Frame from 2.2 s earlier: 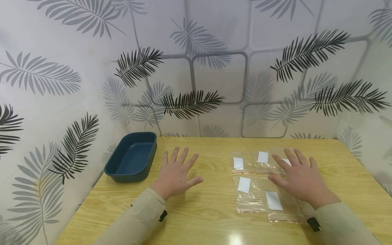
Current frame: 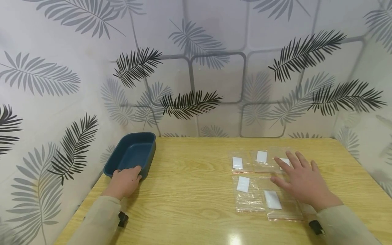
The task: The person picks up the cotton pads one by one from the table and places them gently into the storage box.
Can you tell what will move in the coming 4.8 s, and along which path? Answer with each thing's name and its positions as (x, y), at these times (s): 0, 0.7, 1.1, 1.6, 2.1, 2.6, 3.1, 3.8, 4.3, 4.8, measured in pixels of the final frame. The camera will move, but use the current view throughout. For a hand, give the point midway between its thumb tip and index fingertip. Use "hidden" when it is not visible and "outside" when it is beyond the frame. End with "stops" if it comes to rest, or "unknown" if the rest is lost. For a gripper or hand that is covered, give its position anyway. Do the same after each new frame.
dark blue storage box: (130, 156) (137, 157) (151, 159) (165, 163) (178, 165) (190, 167) (204, 169) (208, 171) (207, 174) (207, 174)
left hand: (146, 174) (155, 174) (168, 178) (182, 183) (193, 187) (206, 191) (219, 194) (226, 189) (194, 155) (191, 155)

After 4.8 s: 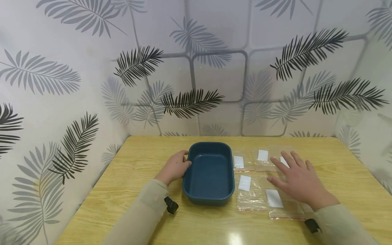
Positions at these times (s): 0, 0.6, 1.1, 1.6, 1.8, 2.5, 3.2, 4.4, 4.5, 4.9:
right hand: (264, 165) (255, 169) (243, 172) (241, 177) (241, 177) (242, 178) (242, 180) stops

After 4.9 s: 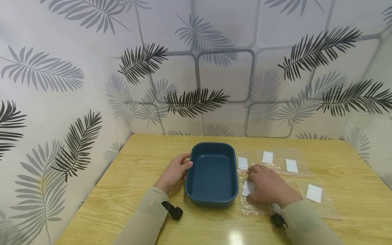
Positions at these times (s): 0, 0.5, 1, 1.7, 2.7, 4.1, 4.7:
cotton pad in clear zip bag: (248, 193) (248, 191) (250, 186) (234, 170) (214, 178) stops
right hand: (245, 183) (245, 182) (247, 176) (231, 162) (211, 156) (239, 157) (240, 160)

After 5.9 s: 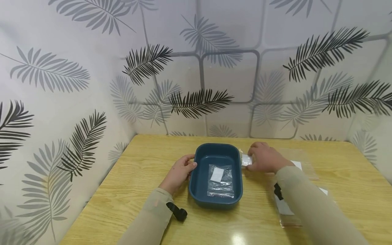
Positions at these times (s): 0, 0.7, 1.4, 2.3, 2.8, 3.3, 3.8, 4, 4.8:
cotton pad in clear zip bag: (246, 160) (245, 154) (226, 161) (213, 183) (213, 188) stops
right hand: (245, 159) (243, 154) (226, 161) (214, 167) (215, 166) (218, 165) (225, 161) (230, 158) (258, 153)

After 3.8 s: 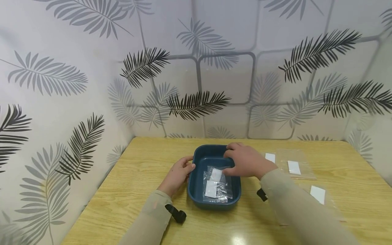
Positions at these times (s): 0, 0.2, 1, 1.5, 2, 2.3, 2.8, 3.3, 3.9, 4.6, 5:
cotton pad in clear zip bag: (270, 158) (270, 158) (270, 158) (270, 158) (269, 159) (269, 159) (269, 160) (268, 160) (259, 156) (251, 154) (237, 159)
right hand: (223, 161) (228, 159) (256, 154) (264, 156) (265, 157) (265, 158) (265, 159) (265, 160) (256, 154) (248, 153) (237, 157)

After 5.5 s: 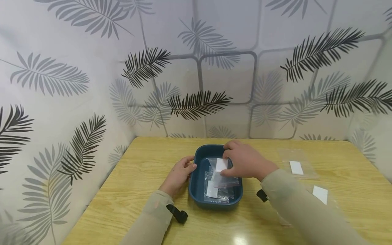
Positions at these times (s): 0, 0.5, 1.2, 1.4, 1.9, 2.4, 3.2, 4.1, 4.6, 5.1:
cotton pad in clear zip bag: (222, 167) (219, 179) stops
cotton pad in clear zip bag: (285, 207) (285, 207) (285, 207) (285, 207) (285, 207) (285, 207) (279, 201) (278, 199) (276, 195) (274, 194)
right hand: (223, 163) (221, 164) (231, 162) (235, 160) (250, 163) (268, 183) (272, 193) (270, 194) (269, 189) (267, 186)

